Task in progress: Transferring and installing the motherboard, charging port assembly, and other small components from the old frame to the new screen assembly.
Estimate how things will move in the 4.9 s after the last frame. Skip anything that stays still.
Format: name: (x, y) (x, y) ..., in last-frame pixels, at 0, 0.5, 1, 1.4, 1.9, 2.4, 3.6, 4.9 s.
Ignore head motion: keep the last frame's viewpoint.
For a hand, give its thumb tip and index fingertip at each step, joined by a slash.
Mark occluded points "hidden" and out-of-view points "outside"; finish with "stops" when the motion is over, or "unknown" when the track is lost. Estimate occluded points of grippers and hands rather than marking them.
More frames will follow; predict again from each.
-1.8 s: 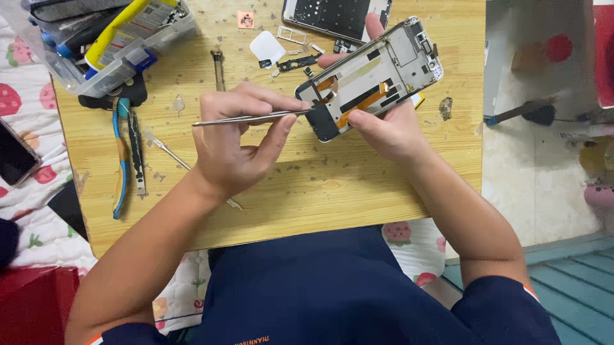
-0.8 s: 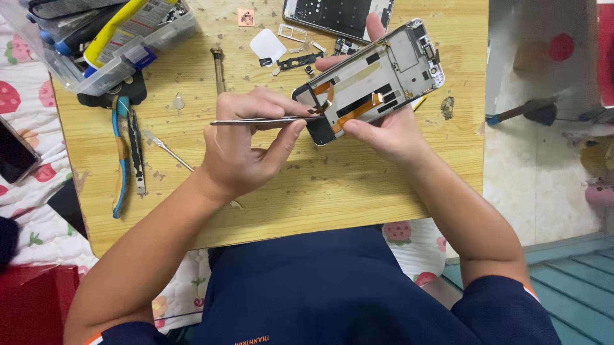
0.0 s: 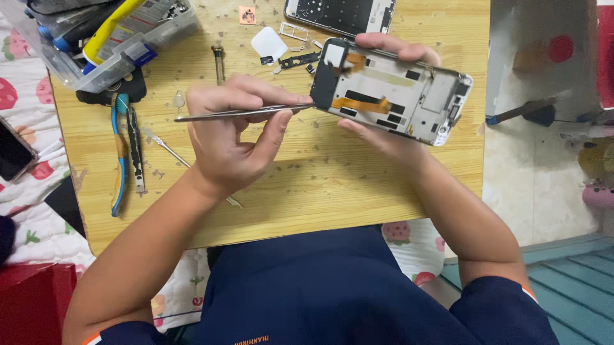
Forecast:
phone frame with orange flex cables: (390, 92) (392, 101) (391, 117) (389, 121) (387, 120) (389, 121) (387, 124) (378, 127)
metal tweezers: (245, 113) (259, 124) (280, 160) (284, 157) (286, 154) (314, 171) (301, 167) (308, 163)
left hand: (290, 113)/(267, 111) (297, 125)/(276, 121) (309, 142)/(287, 151) (311, 142)/(294, 146) (312, 142)/(299, 142) (329, 146)/(316, 162) (313, 148)/(308, 152) (319, 149)/(315, 147)
right hand: (347, 120)/(400, 64) (342, 128)/(403, 78) (335, 132)/(411, 97) (331, 133)/(407, 104) (324, 130)/(406, 103) (331, 126)/(408, 104) (325, 134)/(404, 106) (332, 133)/(395, 106)

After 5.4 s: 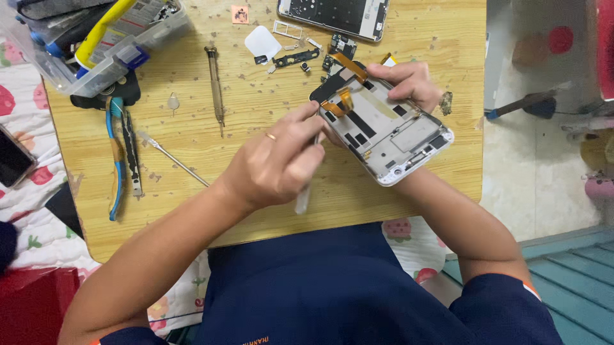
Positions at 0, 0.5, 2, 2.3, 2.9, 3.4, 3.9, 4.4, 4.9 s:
phone frame with orange flex cables: (380, 123) (374, 130) (367, 91) (366, 94) (366, 92) (365, 91) (362, 90) (363, 91) (368, 88)
metal tweezers: (310, 165) (269, 140) (199, 96) (215, 124) (237, 118) (247, 115) (250, 119) (253, 121) (256, 116)
left hand: (316, 153)/(312, 153) (298, 129)/(299, 141) (244, 93)/(212, 90) (261, 125)/(230, 112) (287, 126)/(255, 113) (292, 126)/(262, 111) (297, 129)/(275, 112) (298, 133)/(268, 119) (300, 129)/(271, 118)
right hand: (326, 132)/(394, 99) (314, 139)/(389, 113) (367, 93)/(352, 49) (363, 96)/(345, 49) (368, 94)/(349, 59) (371, 80)/(350, 58) (374, 72)/(343, 56) (375, 73)/(346, 56) (378, 77)/(355, 53)

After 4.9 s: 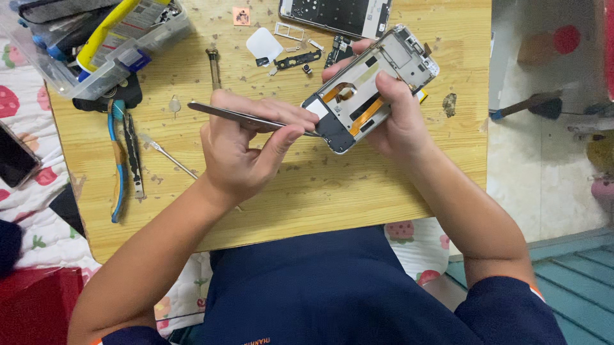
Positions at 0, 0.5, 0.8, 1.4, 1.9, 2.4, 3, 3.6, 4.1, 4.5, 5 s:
phone frame with orange flex cables: (369, 90) (374, 89) (376, 87) (367, 102) (365, 103) (366, 102) (368, 102) (369, 101) stops
metal tweezers: (254, 120) (262, 119) (275, 154) (209, 142) (230, 161) (233, 144) (230, 116) (253, 168) (256, 146) (230, 138) (236, 132)
left hand: (299, 133)/(269, 121) (307, 134)/(290, 123) (320, 157)/(299, 146) (261, 138)/(236, 123) (282, 155)/(258, 140) (287, 139)/(263, 123) (279, 114)/(248, 110) (302, 151)/(288, 161) (282, 148)/(267, 136) (271, 135)/(259, 122) (280, 132)/(254, 120)
right hand: (379, 79)/(356, 55) (378, 84)/(361, 54) (368, 92)/(369, 54) (362, 115)/(360, 67) (362, 110)/(353, 65) (366, 107)/(350, 65) (363, 107)/(352, 67) (371, 104)/(353, 64) (374, 103)/(357, 63) (373, 104)/(361, 64) (372, 105)/(363, 62)

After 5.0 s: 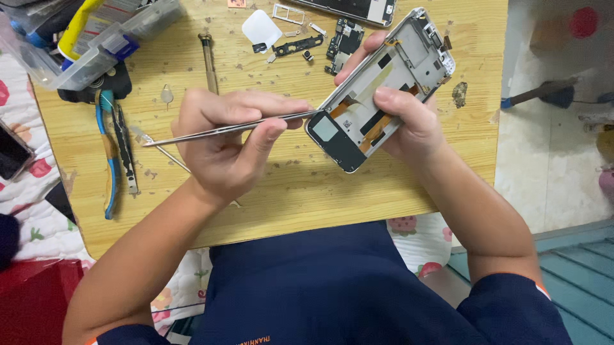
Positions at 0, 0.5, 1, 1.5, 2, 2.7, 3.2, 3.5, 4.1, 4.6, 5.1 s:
phone frame with orange flex cables: (380, 91) (378, 96) (377, 95) (375, 96) (354, 93) (357, 88) (359, 85) (358, 86) (362, 87) stops
metal tweezers: (230, 128) (246, 124) (208, 104) (222, 111) (258, 76) (251, 75) (279, 150) (248, 84) (252, 73) (246, 86) (266, 126)
left hand: (278, 128)/(250, 115) (294, 130)/(264, 120) (260, 107)/(236, 99) (276, 116)/(251, 106) (298, 106)/(276, 106) (293, 95)/(277, 97) (312, 144)/(296, 139) (294, 102)/(278, 102) (286, 85)/(269, 90) (289, 100)/(275, 101) (312, 137)/(297, 127)
right hand: (379, 97)/(369, 48) (361, 109)/(355, 63) (371, 107)/(357, 57) (366, 107)/(352, 59) (334, 112)/(327, 57) (341, 97)/(333, 75) (343, 89)/(335, 71) (344, 89)/(336, 73) (348, 90)/(344, 66) (352, 90)/(343, 73) (353, 83)/(342, 68)

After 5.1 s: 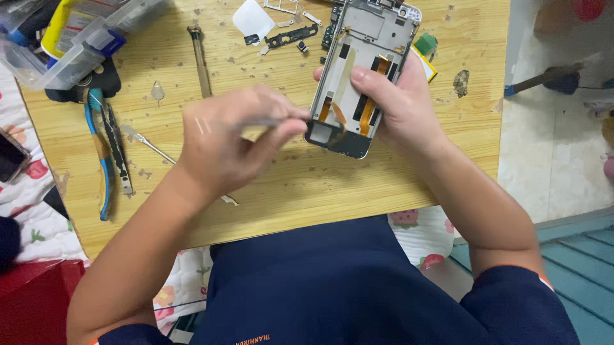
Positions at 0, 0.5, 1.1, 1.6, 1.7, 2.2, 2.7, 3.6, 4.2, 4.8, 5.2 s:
phone frame with orange flex cables: (363, 75) (356, 81) (363, 76) (367, 77) (364, 77) (357, 85) (370, 86) (386, 65) (383, 71) (359, 146) (362, 140)
metal tweezers: (259, 122) (251, 66) (243, 98) (275, 147) (261, 112) (254, 69) (255, 71) (229, 81) (268, 86) (276, 85) (236, 71)
left hand: (307, 132)/(292, 123) (286, 85)/(267, 87) (294, 110)/(291, 111) (316, 145)/(300, 129) (307, 126)/(292, 124) (295, 93)/(267, 103) (292, 94)/(272, 99) (251, 106)/(253, 101) (298, 93)/(293, 101) (298, 108)/(295, 120) (256, 66)/(266, 82)
right hand: (350, 75)/(338, 58) (337, 92)/(329, 65) (350, 80)/(344, 58) (349, 82)/(340, 55) (347, 84)/(342, 55) (335, 92)/(325, 75) (345, 106)/(345, 73) (386, 56)/(340, 58) (382, 97)/(424, 4) (351, 97)/(289, 79) (353, 96)/(296, 62)

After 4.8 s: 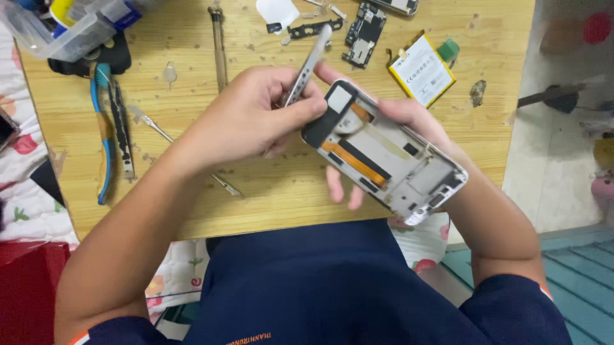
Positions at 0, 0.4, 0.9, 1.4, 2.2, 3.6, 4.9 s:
phone frame with orange flex cables: (382, 150) (386, 145) (365, 146) (362, 143) (374, 139) (376, 141) (355, 156)
metal tweezers: (301, 81) (269, 63) (321, 80) (328, 83) (316, 68) (242, 43) (284, 53)
left hand: (322, 106)/(317, 118) (292, 61)/(297, 78) (334, 113)/(324, 100) (325, 113)/(310, 111) (327, 109)/(317, 105) (285, 42)/(277, 56) (310, 64)/(299, 74)
right hand: (383, 100)/(314, 76) (385, 100)/(323, 59) (361, 112)/(321, 60) (356, 113)/(326, 59) (366, 93)/(311, 73) (380, 91)/(345, 78) (342, 128)/(341, 113)

